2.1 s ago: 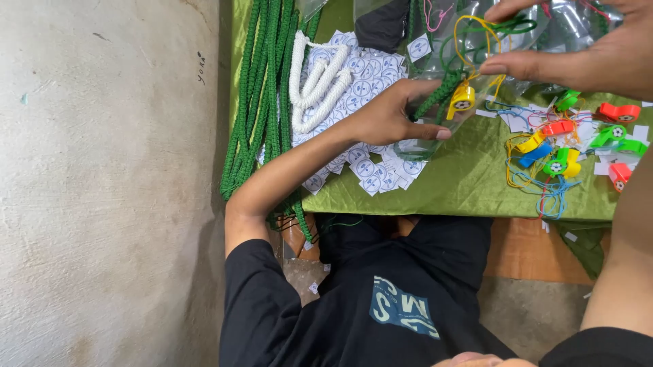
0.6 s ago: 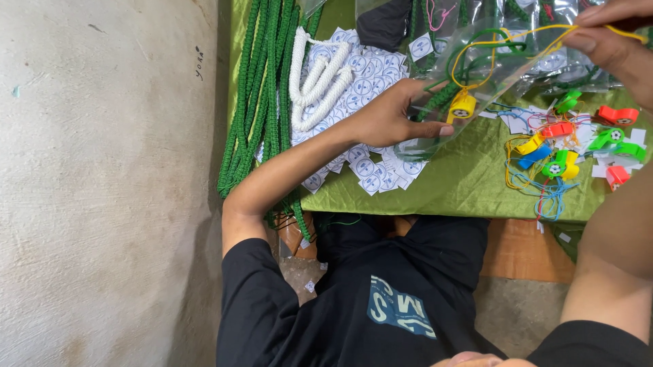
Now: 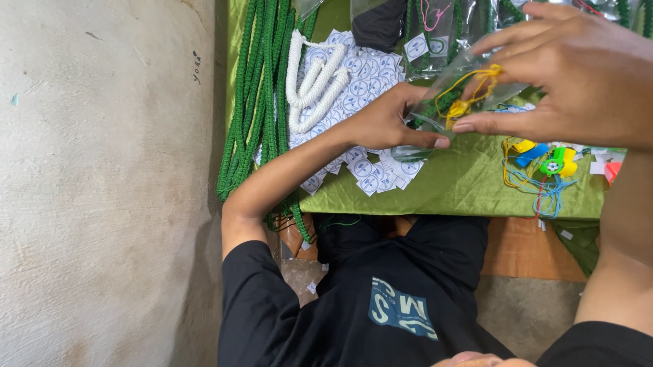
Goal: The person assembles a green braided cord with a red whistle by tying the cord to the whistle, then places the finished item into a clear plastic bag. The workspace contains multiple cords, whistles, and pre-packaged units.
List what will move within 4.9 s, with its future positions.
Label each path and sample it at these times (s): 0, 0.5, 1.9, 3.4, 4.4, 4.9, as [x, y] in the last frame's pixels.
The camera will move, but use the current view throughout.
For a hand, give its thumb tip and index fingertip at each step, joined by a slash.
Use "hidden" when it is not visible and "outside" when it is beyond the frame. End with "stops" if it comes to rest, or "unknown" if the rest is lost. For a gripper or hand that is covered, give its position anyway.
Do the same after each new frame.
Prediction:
clear plastic bag with green cord and yellow whistle: [455, 102] [452, 102] [447, 66] [443, 80] [442, 96] [454, 66]
left hand: [441, 145]/[445, 130] [441, 148]/[443, 131] [437, 116]/[446, 99] [440, 130]/[460, 98] [438, 136]/[440, 115] [430, 141]/[442, 109]
right hand: [482, 129]/[501, 98] [495, 126]/[497, 84] unknown

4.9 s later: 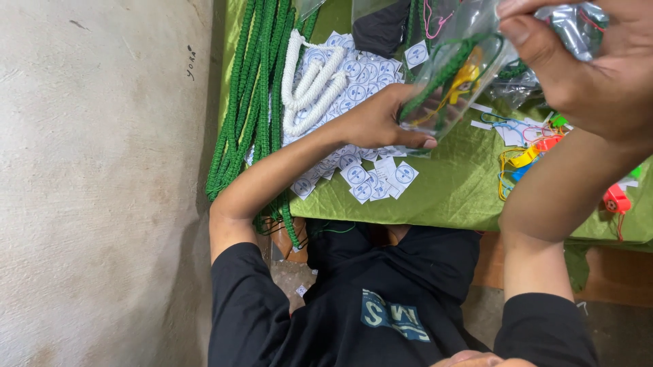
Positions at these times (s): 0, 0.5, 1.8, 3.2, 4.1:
clear plastic bag with green cord and yellow whistle: [459, 73] [416, 48] [424, 39] [419, 36] [419, 36]
left hand: [431, 147]/[444, 116] [414, 105]/[432, 69] [396, 96]/[407, 52] [268, 26]/[261, 26] [388, 196]/[389, 215]
right hand: [512, 15]/[511, 11] [459, 38]/[471, 9] outside/[445, 18] outside/[466, 9] outside

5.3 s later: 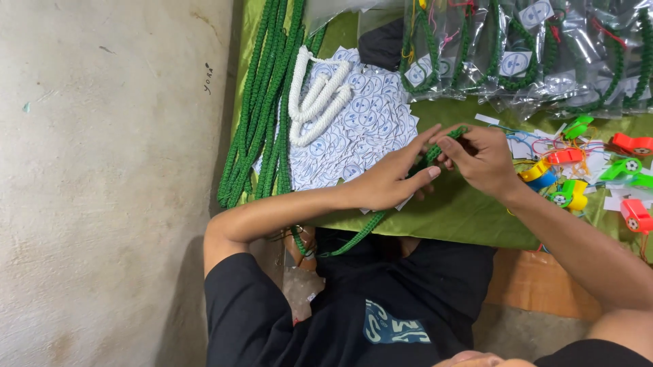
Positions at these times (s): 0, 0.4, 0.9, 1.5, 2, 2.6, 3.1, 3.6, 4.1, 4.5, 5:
green braided cord: [393, 199] [380, 181] [374, 185] [370, 188] [371, 190] [374, 189] [373, 188] [371, 188] [375, 186] stops
left hand: [431, 170]/[436, 129] [432, 146]/[423, 174] [435, 148]/[422, 167] [434, 144]/[413, 173] [429, 147]/[423, 165] [427, 148]/[425, 168] [431, 146]/[426, 169] [430, 141]/[413, 169] [425, 139]/[427, 163] [425, 135]/[425, 169] [431, 147]/[424, 163]
right hand: [443, 140]/[435, 142] [450, 146]/[443, 143] [447, 145]/[437, 151] [447, 142]/[440, 152] [448, 141]/[442, 148] [448, 140]/[441, 148] [447, 140]/[441, 149] [453, 135]/[448, 146] [464, 129]/[456, 137] [461, 131]/[454, 140] [466, 129]/[459, 136]

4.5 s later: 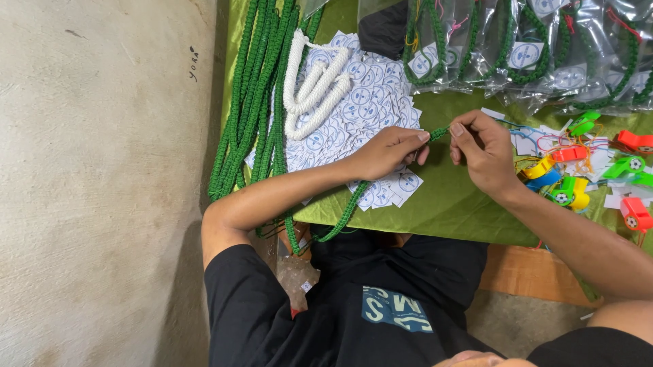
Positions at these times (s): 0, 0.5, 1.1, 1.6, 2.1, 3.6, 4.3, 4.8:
green braided cord: [367, 181] [368, 178] [373, 178] [374, 178] [384, 171] [396, 166] [396, 165] [412, 153]
left hand: [422, 129]/[421, 164] [428, 142]/[420, 159] [427, 139]/[418, 166] [430, 138]/[418, 165] [427, 136]/[418, 165] [425, 140]/[423, 165] stops
right hand: [458, 124]/[450, 134] [463, 123]/[455, 129] [469, 117]/[460, 124] [457, 124]/[451, 131] [476, 116]/[466, 124] [435, 142]/[440, 132] [444, 136]/[442, 136] [475, 116]/[458, 119]

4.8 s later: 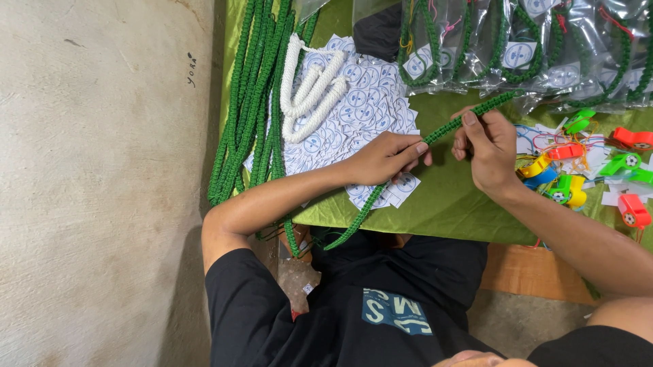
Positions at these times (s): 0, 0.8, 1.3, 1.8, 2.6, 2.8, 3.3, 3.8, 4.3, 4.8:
green braided cord: [410, 153] [423, 146] stops
right hand: [472, 114]/[456, 118] [474, 113]/[451, 119] [461, 119]/[442, 125] [486, 103]/[454, 114] [501, 99]/[462, 113] [505, 97]/[468, 113] [512, 93]/[484, 111] [528, 92]/[496, 102] [535, 89]/[510, 102] [546, 83]/[527, 87]

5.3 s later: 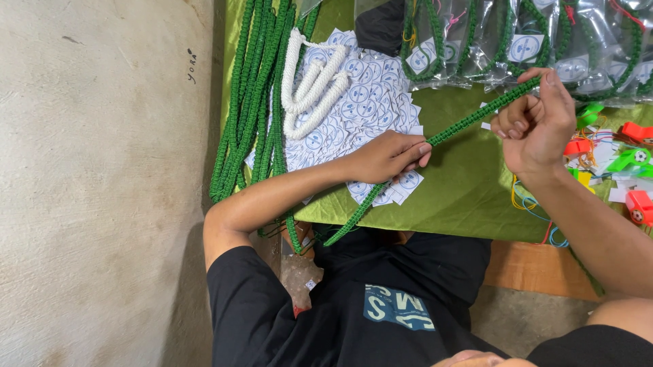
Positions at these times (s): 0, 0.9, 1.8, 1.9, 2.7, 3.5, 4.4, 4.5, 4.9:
green braided cord: [426, 145] [429, 143] [430, 140] [430, 139] [436, 136] [445, 129] [443, 134] stops
right hand: [549, 76]/[529, 81] [498, 93]/[478, 110] [499, 91]/[472, 104] [477, 105]/[451, 114] [480, 96]/[455, 106] [484, 95]/[460, 100] [470, 105]/[440, 124] stops

